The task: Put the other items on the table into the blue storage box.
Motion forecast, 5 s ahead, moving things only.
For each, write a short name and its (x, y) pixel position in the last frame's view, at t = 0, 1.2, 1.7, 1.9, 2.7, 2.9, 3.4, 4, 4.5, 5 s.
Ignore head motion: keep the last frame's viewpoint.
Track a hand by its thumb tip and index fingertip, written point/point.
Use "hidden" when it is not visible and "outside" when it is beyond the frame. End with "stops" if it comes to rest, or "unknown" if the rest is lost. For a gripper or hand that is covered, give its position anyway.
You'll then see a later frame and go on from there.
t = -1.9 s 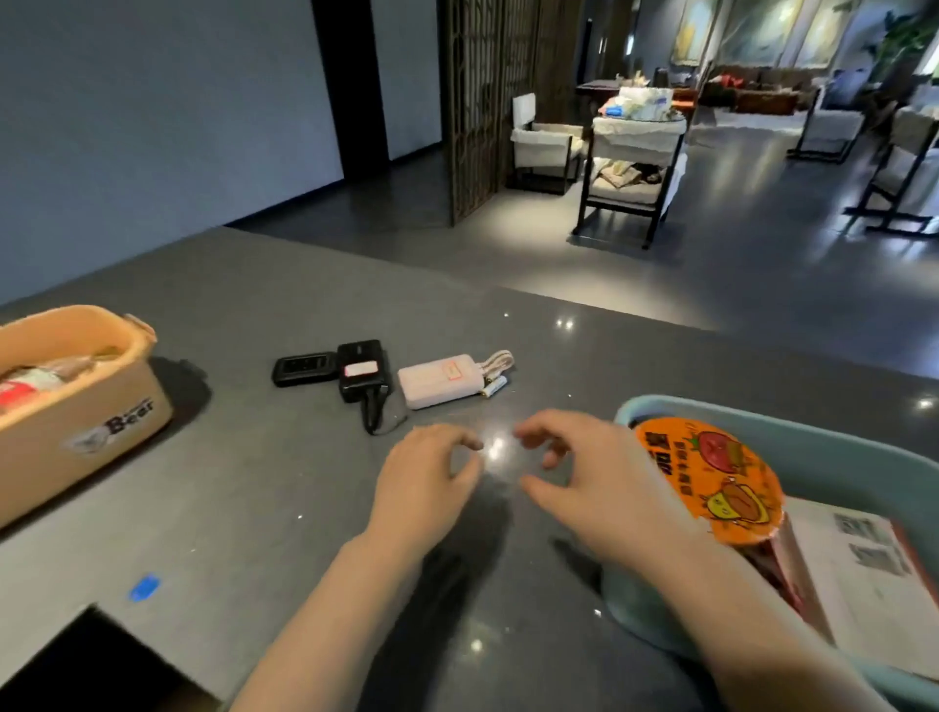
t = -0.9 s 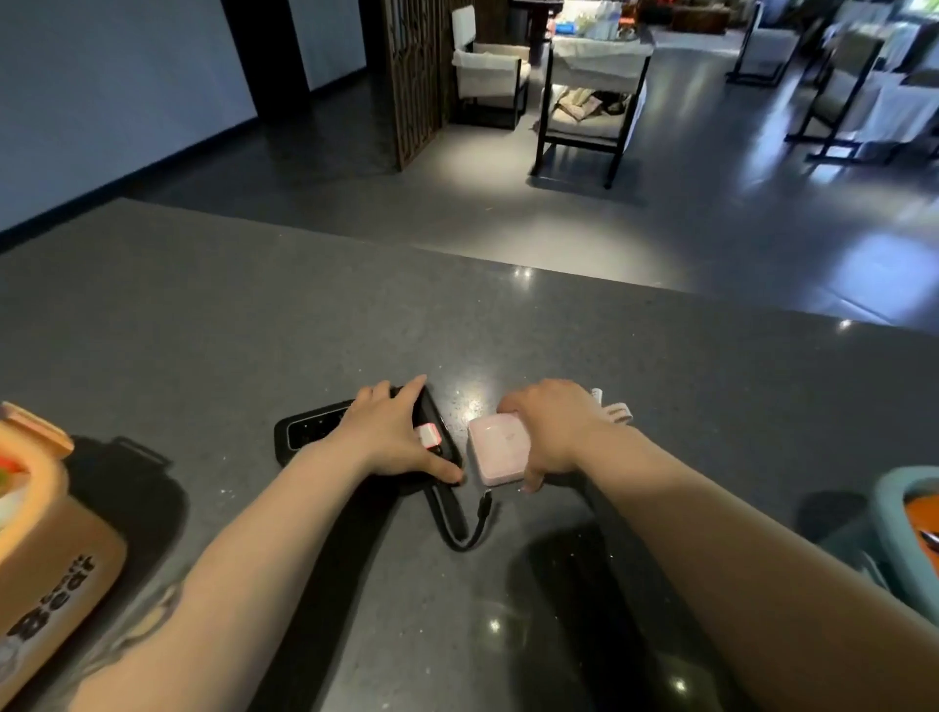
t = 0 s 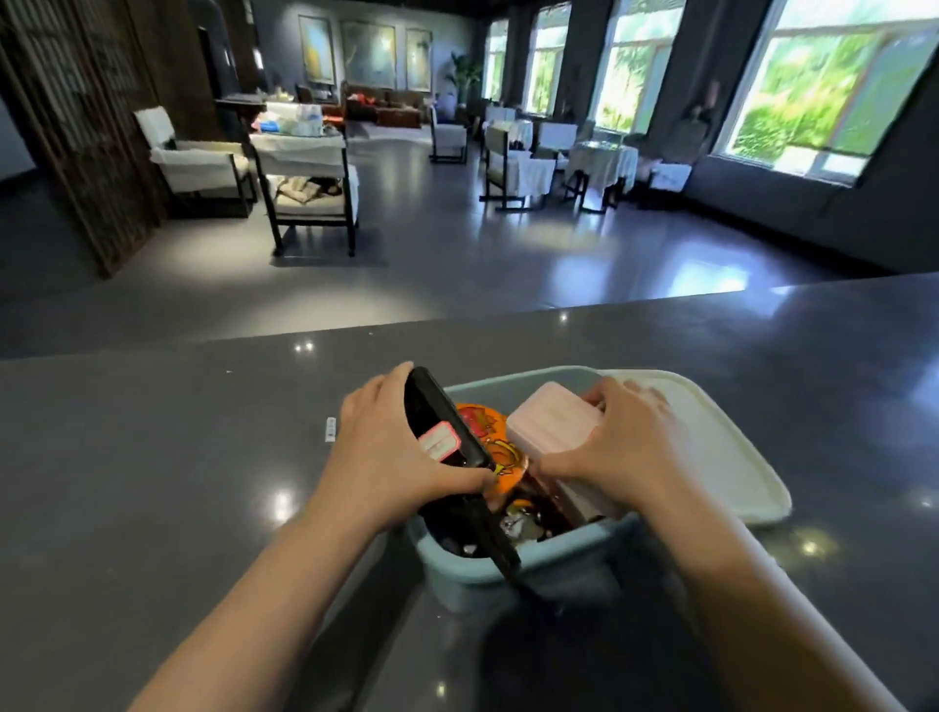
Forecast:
black power bank with cable: (448, 448) (606, 429) (590, 421) stops
small black rounded device: outside outside outside outside outside outside (223, 499) (267, 490) (266, 477) (270, 481)
small white battery: (258, 456) (258, 456) (258, 456) (258, 456) (258, 456) (258, 456) (258, 456) (258, 456) (258, 456) (337, 452)
small white battery: (330, 429) (330, 429) (330, 429) (330, 429) (330, 429) (330, 429) (330, 429) (330, 429) (473, 427) (439, 456)
left hand: (496, 486)/(420, 360) (650, 443)/(591, 384) (549, 412)/(556, 389) (492, 426)/(502, 404) outside outside (219, 497)/(195, 464) (261, 488)/(241, 449) (271, 500)/(257, 419) (264, 512)/(281, 423)
right hand: (532, 463)/(577, 404) (649, 392)/(636, 392) (621, 403)/(613, 417) (532, 416)/(521, 412) (112, 613)/(95, 601) (118, 587)/(113, 558) (366, 490)/(385, 438) (364, 475)/(357, 455) (379, 414)/(395, 389) (360, 437)/(349, 433)

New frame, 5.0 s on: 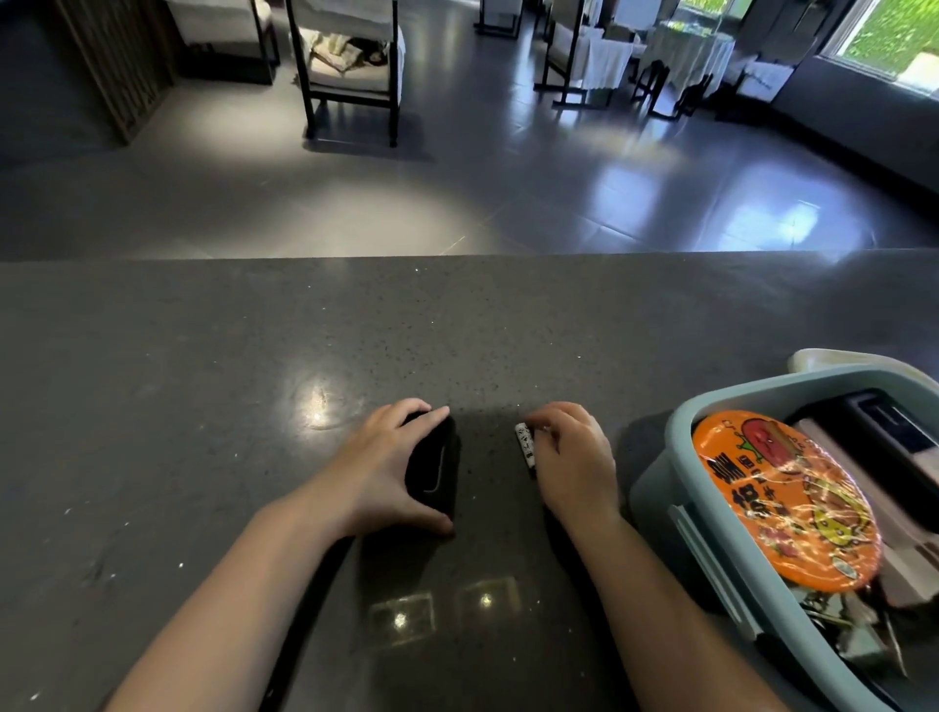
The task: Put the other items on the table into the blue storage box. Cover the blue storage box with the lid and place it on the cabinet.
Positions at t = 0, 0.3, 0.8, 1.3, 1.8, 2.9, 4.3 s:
small black rounded device: (430, 467) (436, 471) (419, 523) (727, 508) (851, 519) (917, 617) hidden
small white battery: (525, 443) (498, 456) (511, 518) outside hidden hidden hidden
small white battery: (578, 428) (557, 453) (517, 502) outside hidden hidden hidden
cream lid with blue handle: (858, 360) (858, 360) (858, 360) (858, 360) (858, 360) (858, 360) outside
left hand: (456, 526)/(452, 398) (478, 532)/(446, 407) (490, 625)/(432, 462) outside/(786, 417) outside/(890, 442) outside outside
right hand: (549, 424)/(529, 414) (490, 478)/(484, 412) (502, 532)/(498, 474) outside (892, 577)/(841, 505) outside outside

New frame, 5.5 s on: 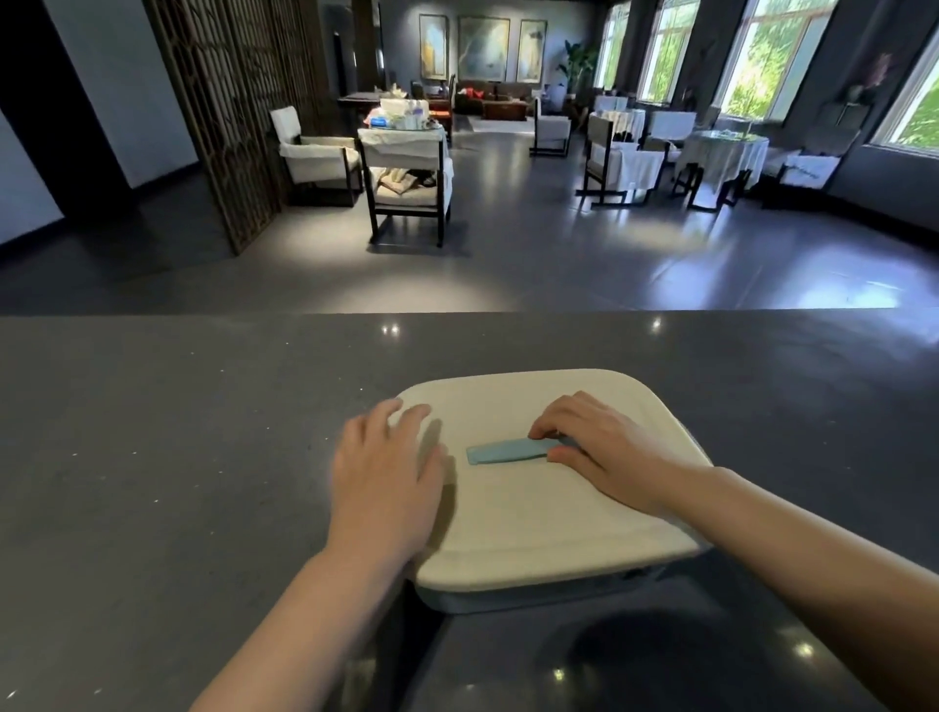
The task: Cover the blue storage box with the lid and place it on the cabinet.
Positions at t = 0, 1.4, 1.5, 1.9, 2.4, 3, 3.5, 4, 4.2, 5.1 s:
blue storage box: (543, 590) (543, 590) (543, 590) (543, 590) (543, 590) (542, 610) (536, 582) (527, 627) outside outside
cream lid with blue handle: (546, 473) (565, 463) (562, 465) (564, 463) (569, 465) (563, 464) (522, 463) (557, 494) (713, 579) hidden
left hand: (436, 437)/(427, 399) (418, 457)/(394, 417) (416, 466)/(385, 432) (420, 468)/(408, 440) (418, 473)/(398, 451) (413, 470)/(396, 433) (387, 435)/(383, 422) (453, 440)/(427, 411) (598, 472)/(570, 423) outside
right hand: (547, 443)/(533, 435) (452, 479)/(451, 421) (439, 476)/(434, 420) (440, 473)/(433, 421) (440, 475)/(431, 422) (452, 473)/(445, 428) (609, 441)/(625, 408) (685, 492)/(732, 463) (911, 664)/outside unknown

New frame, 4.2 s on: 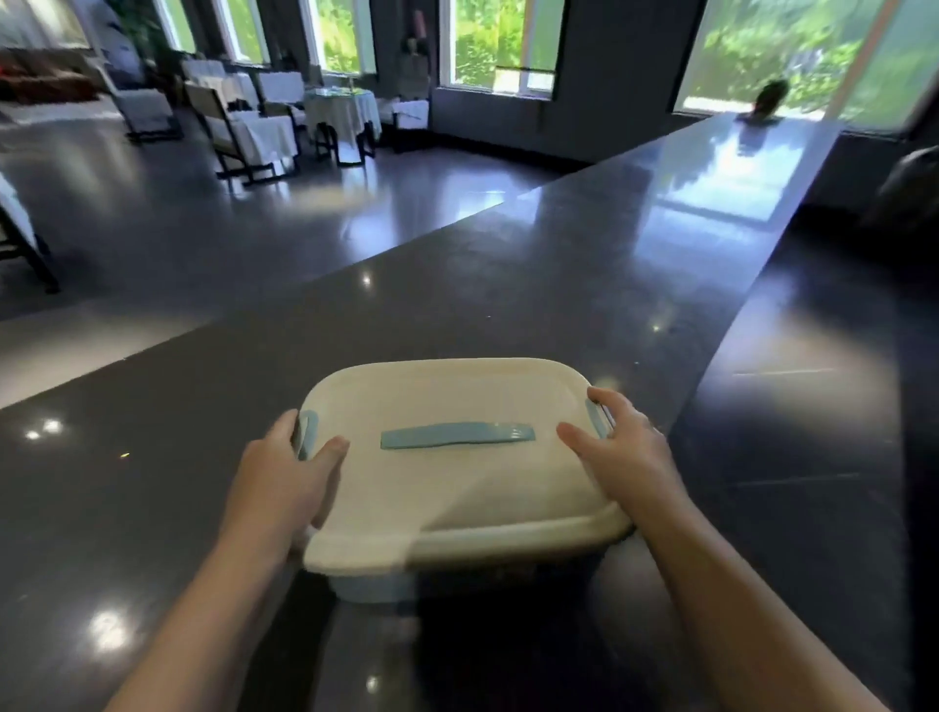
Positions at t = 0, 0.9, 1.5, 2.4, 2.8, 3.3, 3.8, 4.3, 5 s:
blue storage box: (462, 580) (936, 447) outside outside outside outside outside outside outside
cream lid with blue handle: (459, 452) outside outside outside outside outside outside outside outside
left hand: (341, 433)/(298, 406) (888, 307)/(869, 292) outside outside outside outside outside outside outside
right hand: (561, 423)/(588, 387) outside outside outside outside outside outside outside outside

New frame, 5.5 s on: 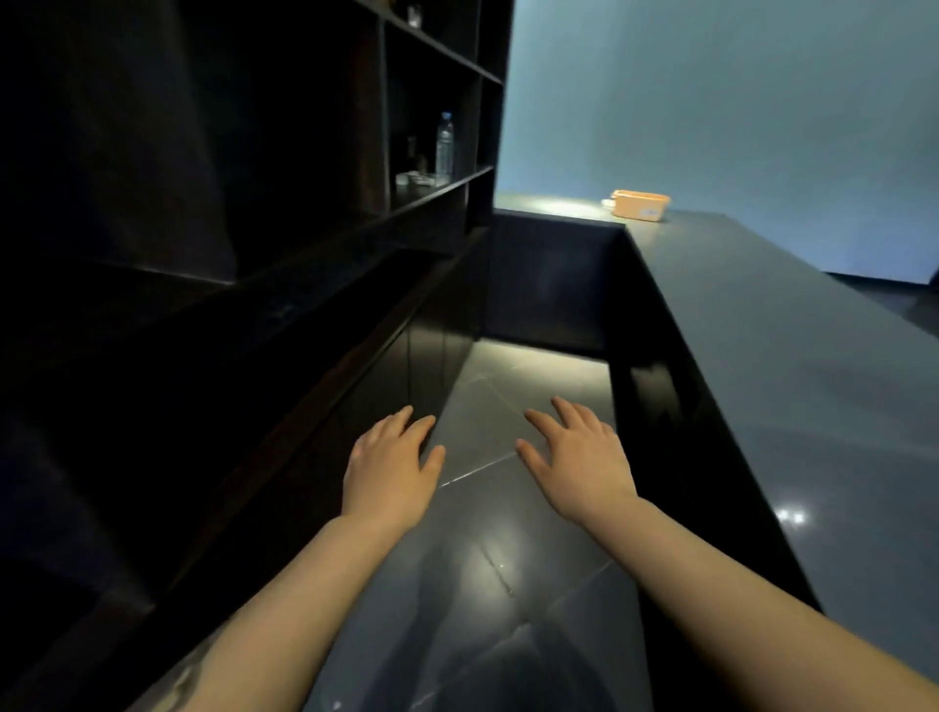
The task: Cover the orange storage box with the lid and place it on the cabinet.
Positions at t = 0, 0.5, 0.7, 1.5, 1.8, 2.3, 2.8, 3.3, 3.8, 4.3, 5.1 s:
cream lid with orange handle: (607, 203) (607, 203) (607, 203) (607, 203) (607, 203) (607, 203) (607, 203) (607, 203) (622, 192) (623, 210) (637, 182)
left hand: (440, 441)/(430, 407) (502, 288)/(498, 274) (523, 265)/(522, 254) (554, 214)/(553, 209) (558, 203)/(557, 199) (572, 194)/(571, 192) (579, 188)/(579, 185) (595, 183)/(594, 182) (602, 192)/(601, 192) (601, 204)/(600, 203) (623, 175)/(625, 169)
right hand: (518, 437)/(527, 403) (544, 294)/(554, 282) (563, 271)/(574, 263) (579, 218)/(587, 213) (577, 210)/(584, 207) (591, 202)/(597, 199) (594, 194)/(599, 193) (609, 181)/(613, 180) (622, 187)/(624, 187) (624, 203)/(624, 205) (640, 179)/(640, 179)

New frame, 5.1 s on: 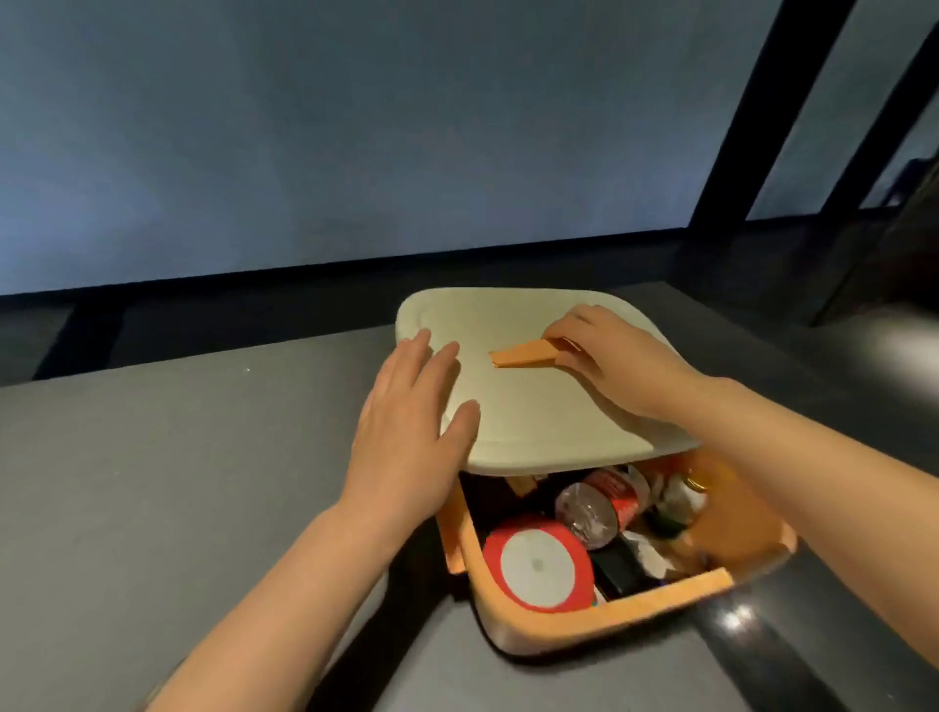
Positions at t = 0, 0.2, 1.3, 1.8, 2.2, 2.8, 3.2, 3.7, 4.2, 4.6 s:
orange storage box: (616, 543) (616, 543) (616, 543) (616, 543) (616, 543) (616, 543) (580, 601) (543, 639) outside hidden
cream lid with orange handle: (543, 374) (590, 470) (587, 497) (612, 497) (622, 495) (619, 494) (598, 493) (589, 539) outside hidden
left hand: (474, 395)/(458, 333) (529, 500)/(504, 429) (667, 495)/(649, 438) (588, 479)/(575, 423) (498, 524)/(461, 479) (499, 520)/(466, 463) (517, 502)/(476, 449) (494, 505)/(475, 453) outside unknown
right hand: (552, 354)/(540, 341) (600, 447)/(577, 434) (704, 462)/(725, 465) (669, 475)/(658, 432) (518, 523)/(511, 459) (523, 510)/(507, 460) (660, 460)/(655, 425) (739, 540)/(754, 502) unknown

